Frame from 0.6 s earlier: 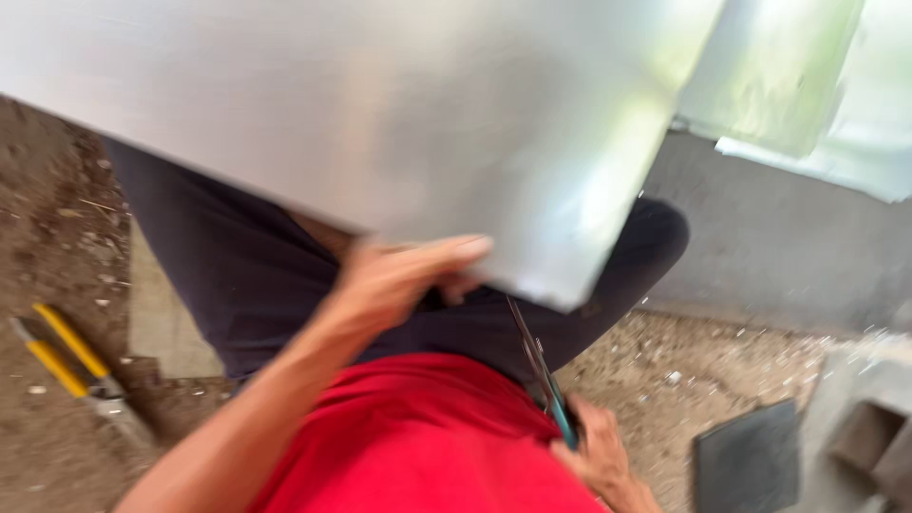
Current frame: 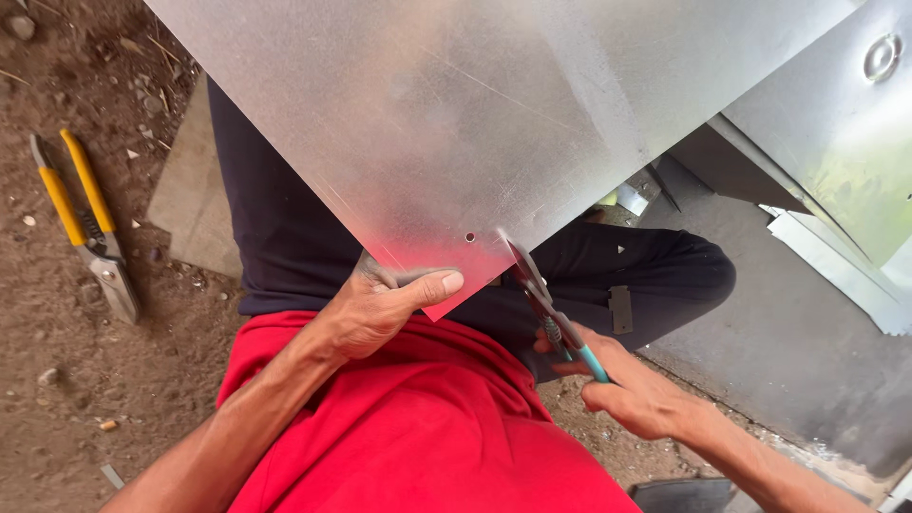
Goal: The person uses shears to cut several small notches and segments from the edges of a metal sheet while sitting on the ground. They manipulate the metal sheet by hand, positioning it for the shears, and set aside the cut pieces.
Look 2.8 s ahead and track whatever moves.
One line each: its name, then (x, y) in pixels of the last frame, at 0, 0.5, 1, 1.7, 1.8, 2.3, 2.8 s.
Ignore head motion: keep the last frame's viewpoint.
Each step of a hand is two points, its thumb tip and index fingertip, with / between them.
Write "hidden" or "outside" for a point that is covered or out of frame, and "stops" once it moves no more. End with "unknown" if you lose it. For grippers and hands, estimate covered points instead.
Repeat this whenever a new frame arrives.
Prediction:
large metal sheet: (470, 114) (464, 122) (508, 112) (644, 113) (644, 113) (644, 113) (651, 122)
teal-handled shears: (553, 313) (557, 310) (604, 324) (641, 458) (643, 448) (660, 445) (654, 419)
left hand: (455, 280)/(462, 267) (437, 280)/(440, 276) (509, 251)/(513, 243) (629, 404)/(618, 450) (626, 400)/(615, 443) (658, 396)/(640, 441) (634, 288)/(619, 290)
right hand: (591, 399)/(542, 315) (596, 385)/(573, 351) (609, 408)/(577, 368) (687, 449)/(666, 436) (694, 452)/(671, 437) (690, 438)/(662, 427) (615, 477)/(602, 443)

